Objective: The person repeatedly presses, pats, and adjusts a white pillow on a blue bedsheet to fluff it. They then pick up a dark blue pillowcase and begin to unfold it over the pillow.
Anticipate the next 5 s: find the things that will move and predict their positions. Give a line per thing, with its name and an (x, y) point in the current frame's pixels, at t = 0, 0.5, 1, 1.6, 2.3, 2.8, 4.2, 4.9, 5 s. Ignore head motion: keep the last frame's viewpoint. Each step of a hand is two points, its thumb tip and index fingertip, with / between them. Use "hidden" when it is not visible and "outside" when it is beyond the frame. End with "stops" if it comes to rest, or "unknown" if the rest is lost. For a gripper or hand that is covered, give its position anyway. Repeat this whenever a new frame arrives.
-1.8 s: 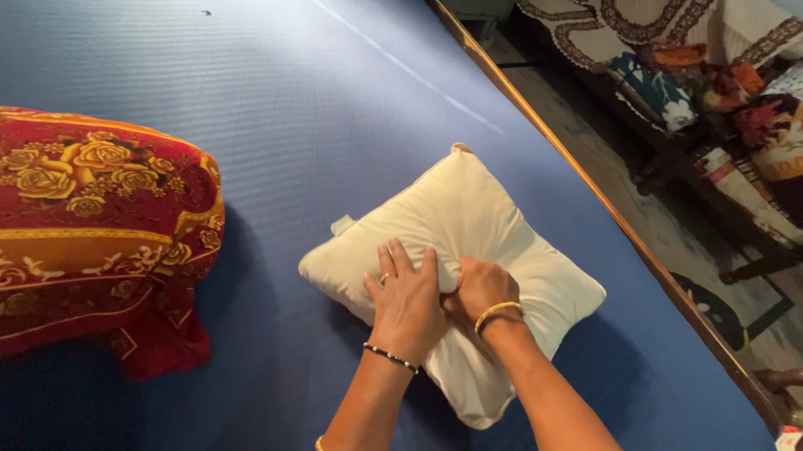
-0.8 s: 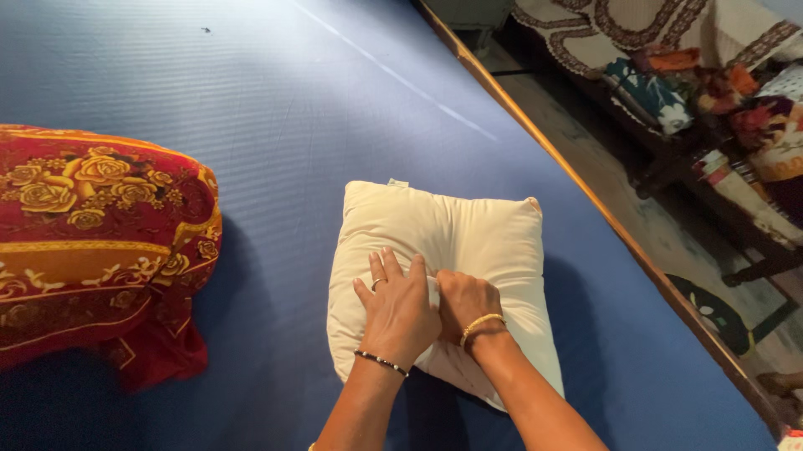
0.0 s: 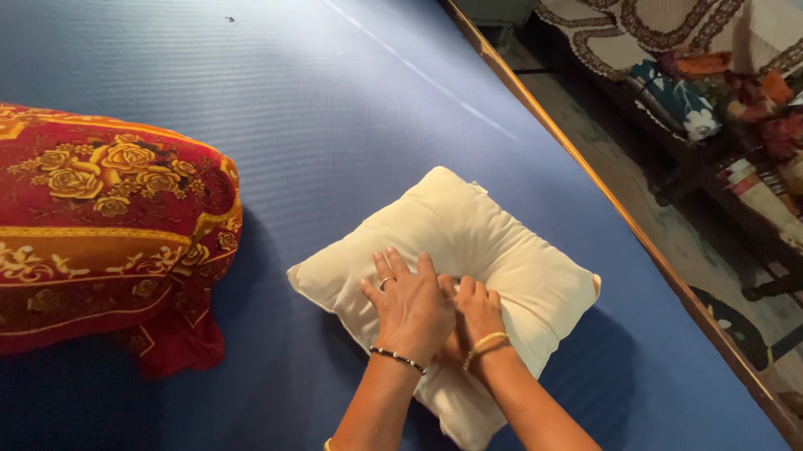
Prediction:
white square pillow: (445, 288) (468, 289) (463, 286) (451, 293) (470, 314) outside (491, 416) (515, 422) (500, 414)
left hand: (440, 303)/(421, 261) (444, 267)/(415, 226) (445, 328)/(429, 259) (456, 284)/(449, 251) (422, 284)/(334, 275) unknown
right hand: (428, 320)/(441, 277) (447, 303)/(479, 287) (456, 331)/(455, 265) (466, 291)/(470, 259) (554, 335)/(581, 305) outside (587, 405)/(584, 352) (456, 392)/(452, 324) (430, 360)/(431, 297)

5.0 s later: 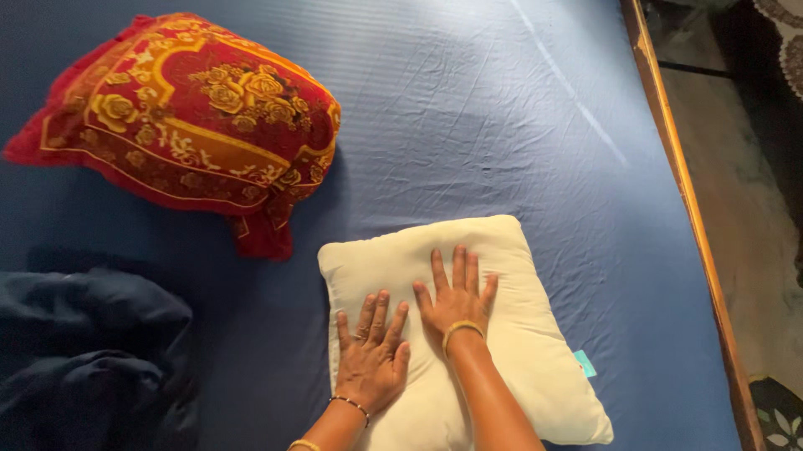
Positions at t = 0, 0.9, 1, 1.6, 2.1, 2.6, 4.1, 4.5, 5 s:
white square pillow: (447, 332) (440, 299) (437, 299) (440, 310) (482, 221) (433, 252) (428, 260) (433, 263) (432, 257)
left hand: (406, 345)/(402, 302) (418, 245)/(409, 222) (401, 240)/(391, 220) (364, 226)/(338, 232) (345, 165)/(389, 183) (420, 258)/(415, 226) (407, 209)/(385, 186) (387, 247)/(367, 224) (435, 271)/(434, 239)
right hand: (419, 283)/(439, 248) (443, 239)/(447, 217) (449, 238)/(454, 217) (523, 231)/(545, 234) (652, 230)/(585, 232) (425, 262)/(432, 236) (471, 223)/(495, 207) (481, 261)/(506, 243) (436, 272)/(446, 242)

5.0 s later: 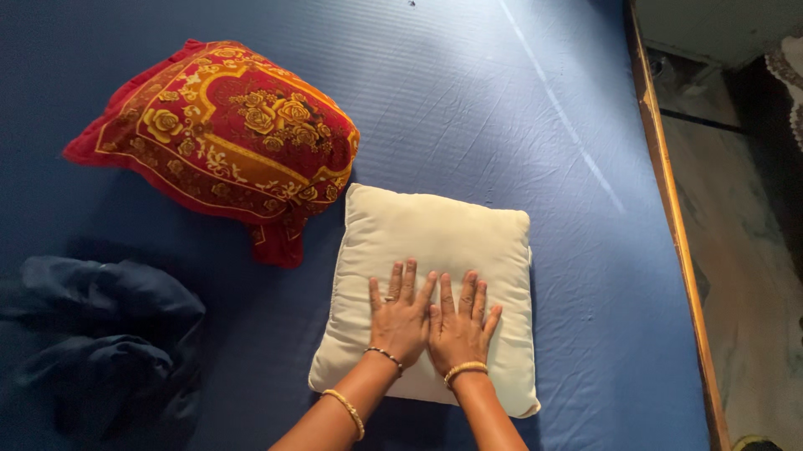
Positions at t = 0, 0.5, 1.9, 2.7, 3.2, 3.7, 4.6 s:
left hand: (433, 310)/(434, 273) (406, 289)/(401, 253) (434, 209)/(430, 184) (427, 212)/(424, 189) (433, 250)/(423, 225) (429, 230)/(413, 227) (430, 226)/(415, 237)
right hand: (434, 309)/(447, 275) (436, 277)/(461, 249) (442, 238)/(454, 213) (440, 214)/(446, 196) (436, 266)/(453, 229) (428, 262)/(445, 219) (429, 254)/(446, 246)

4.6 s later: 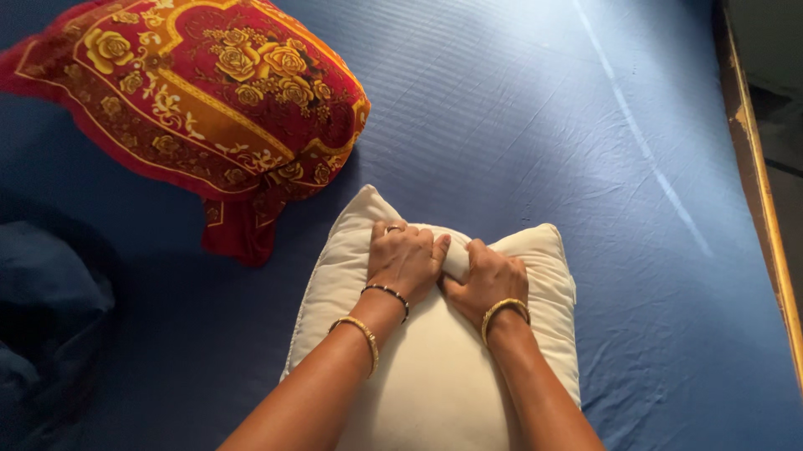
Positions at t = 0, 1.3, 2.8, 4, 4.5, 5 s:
white square pillow: (439, 336) (438, 310) (431, 325) (446, 334) (448, 327) (451, 363)
left hand: (448, 236)/(426, 250) (387, 251)/(356, 198) (363, 265)/(349, 205) (351, 423)/(360, 314) (395, 377)/(416, 348) (367, 329)/(407, 286)
right hand: (443, 275)/(468, 266) (397, 275)/(429, 206) (374, 294)/(387, 227) outside/(425, 329) (437, 369)/(452, 351) (405, 413)/(441, 339)

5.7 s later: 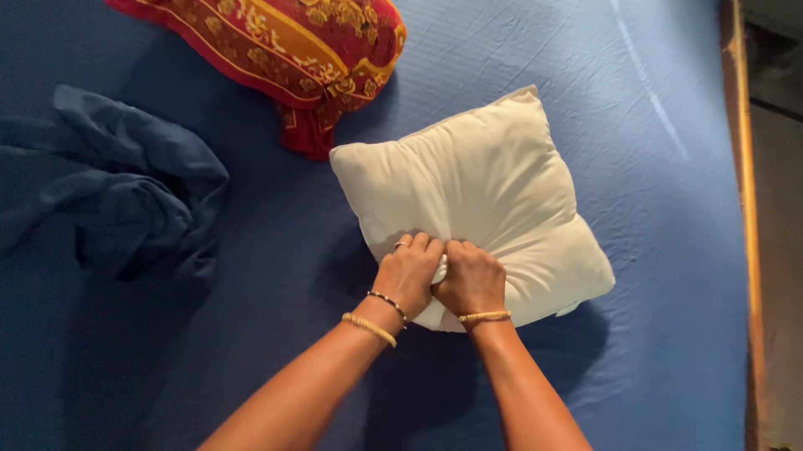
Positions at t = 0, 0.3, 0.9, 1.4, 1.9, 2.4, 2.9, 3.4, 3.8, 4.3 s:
white square pillow: (473, 213) (471, 268) (478, 258) (468, 255) (472, 261) (472, 273) (470, 278) (456, 274) (453, 268) (458, 278)
left hand: (426, 276)/(439, 251) (393, 319)/(412, 265) (431, 298)/(445, 284) (438, 328)/(462, 275) (449, 299)/(454, 293) (433, 388)/(466, 301) (467, 365)/(463, 294) (432, 393)/(449, 291) (426, 349)/(442, 287) (417, 335)/(432, 301)
right hand: (439, 274)/(446, 260) (429, 349)/(452, 279) (484, 313)/(489, 292) (486, 400)/(491, 290) (480, 329)/(488, 307) (483, 408)/(482, 305) (473, 333)/(471, 311) (479, 373)/(473, 289) (472, 332)/(463, 292) (473, 337)/(467, 314)

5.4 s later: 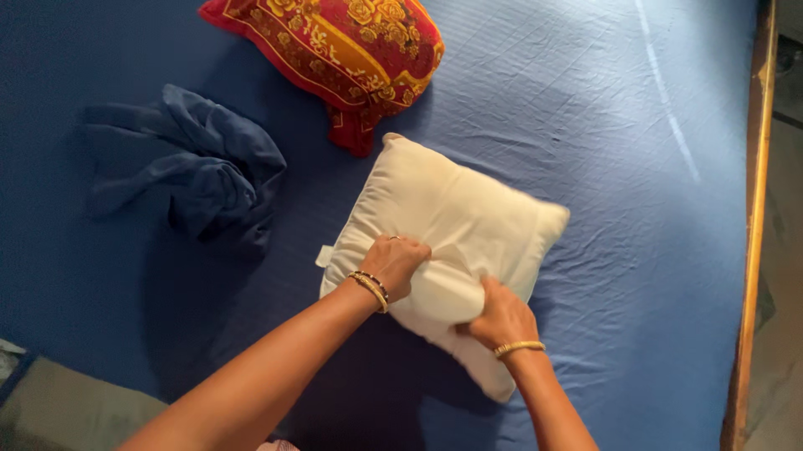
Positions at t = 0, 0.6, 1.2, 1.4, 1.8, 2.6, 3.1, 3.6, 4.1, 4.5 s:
white square pillow: (445, 257) (436, 255) (427, 258) (434, 260) (425, 257) (429, 255) (430, 263) (428, 264) (437, 257) (439, 259)
left hand: (401, 271)/(425, 259) (420, 266)/(408, 181) (426, 257)/(406, 209) (437, 266)/(427, 236) (425, 274)/(421, 236) (410, 166)/(402, 168) (429, 193)/(435, 211) (445, 201)/(444, 207) (414, 220)/(410, 247) (444, 235)/(454, 256)
right hand: (461, 318)/(478, 288) (448, 271)/(493, 205) (452, 271)/(472, 230) (450, 255)/(448, 226) (440, 268)/(437, 244) (527, 201)/(522, 201) (482, 179)/(452, 202) (466, 186)/(459, 196) (498, 242)/(484, 255) (466, 231)/(461, 244)

